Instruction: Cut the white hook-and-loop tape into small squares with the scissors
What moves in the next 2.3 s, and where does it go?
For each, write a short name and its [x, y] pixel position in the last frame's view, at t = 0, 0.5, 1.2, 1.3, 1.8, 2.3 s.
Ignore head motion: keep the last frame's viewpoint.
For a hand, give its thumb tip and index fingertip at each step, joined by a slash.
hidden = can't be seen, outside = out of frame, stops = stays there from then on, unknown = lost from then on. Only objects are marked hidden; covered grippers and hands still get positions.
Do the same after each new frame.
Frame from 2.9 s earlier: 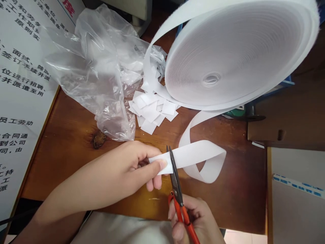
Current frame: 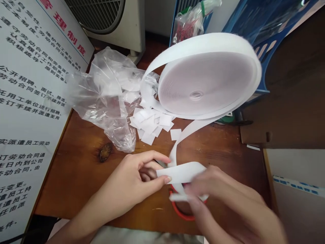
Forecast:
white hook-and-loop tape strip: [185, 171] [182, 168] [178, 179] [179, 179] [185, 179] [191, 172]
small white tape piece: [180, 197] [173, 183] [167, 170] [167, 171] [171, 170] [174, 172]
left hand: [171, 177]/[171, 164] [165, 170]/[167, 145] [171, 172]/[170, 141] [170, 172]/[170, 141] [175, 176]/[177, 169] [183, 186]/[184, 184]
right hand: [189, 190]/[184, 199] [181, 173]/[170, 175] [176, 168]/[164, 164] [175, 167]/[164, 163] [175, 163]/[170, 169] [177, 164]/[171, 172]

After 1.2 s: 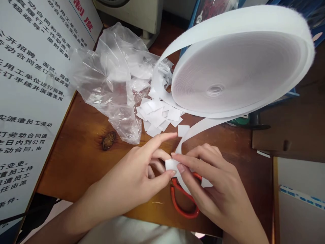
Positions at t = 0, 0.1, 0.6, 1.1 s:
white hook-and-loop tape strip: [185, 178] [186, 178] [192, 178] [200, 172]
small white tape piece: [173, 167] [173, 167] [177, 168] [182, 170]
left hand: [177, 169]/[178, 137] [176, 169]/[178, 137] [181, 174]/[183, 167] [190, 186]/[190, 183]
right hand: [183, 166]/[172, 161] [182, 165]/[171, 159] [183, 161]/[177, 167] [185, 162]/[178, 170]

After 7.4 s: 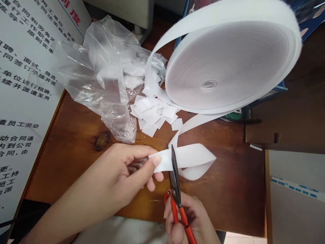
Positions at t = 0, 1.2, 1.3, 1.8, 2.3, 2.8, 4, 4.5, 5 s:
red-handled scissors: [176, 195] [174, 195] [174, 195] [174, 182] stops
white hook-and-loop tape strip: [193, 155] [207, 156] [207, 156] [207, 156] [207, 156] [212, 142] [195, 166] stops
small white tape piece: [162, 161] [160, 160] [160, 160] [152, 148] [216, 169] hidden [177, 165] [177, 161] [177, 162]
small white tape piece: hidden hidden hidden [137, 146] [159, 150] hidden hidden hidden hidden
left hand: [162, 158]/[161, 180] [160, 157]/[158, 179] [159, 157]/[157, 179] [153, 151]/[144, 163] [169, 150]/[155, 160] [179, 131]/[173, 140] [176, 164]/[181, 160] [178, 166]/[182, 160] [178, 164]/[184, 161]
right hand: [171, 228]/[164, 217] [167, 222]/[165, 223] [165, 222]/[166, 222] [190, 195]/[183, 187] [214, 165]/[210, 168] [216, 152]/[214, 147] [188, 164]/[178, 164] [185, 160]/[176, 155] [185, 157]/[175, 152]

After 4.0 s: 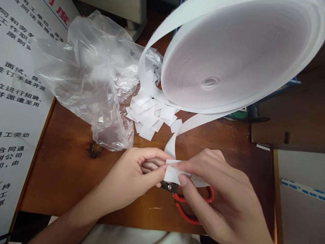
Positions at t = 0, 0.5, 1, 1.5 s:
white hook-and-loop tape strip: [196, 178] [195, 175] [197, 175] [202, 178]
small white tape piece: [176, 176] [177, 169] [177, 170] [175, 176]
left hand: [176, 171]/[181, 166] [178, 174]/[182, 167] [178, 171]/[185, 168] [181, 186]/[191, 191]
right hand: [188, 174]/[176, 176] [186, 167]/[174, 163] [185, 164]/[174, 160] [184, 172]/[181, 180]

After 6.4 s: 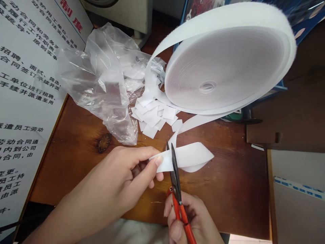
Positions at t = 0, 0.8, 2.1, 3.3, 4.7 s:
red-handled scissors: hidden [176, 194] [174, 184] stops
white hook-and-loop tape strip: [192, 155] [190, 151] [214, 145] [187, 153] [200, 152]
small white tape piece: [162, 161] [162, 161] [180, 185] [177, 163] [272, 163]
left hand: [163, 158]/[161, 179] [161, 158]/[153, 183] [176, 184]/[149, 192] [169, 156]/[170, 162] unknown

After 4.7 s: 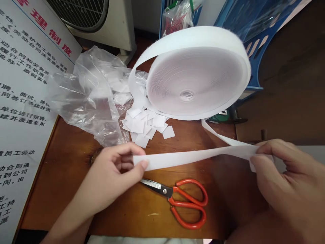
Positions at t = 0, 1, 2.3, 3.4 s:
white hook-and-loop tape strip: [193, 157] [182, 153] [178, 161] [183, 158]
small white tape piece: [258, 163] [163, 170] [160, 165] [162, 164]
right hand: [258, 159]/[257, 164] [169, 169]/[162, 167] [166, 158]/[162, 159] [190, 169]/[182, 158]

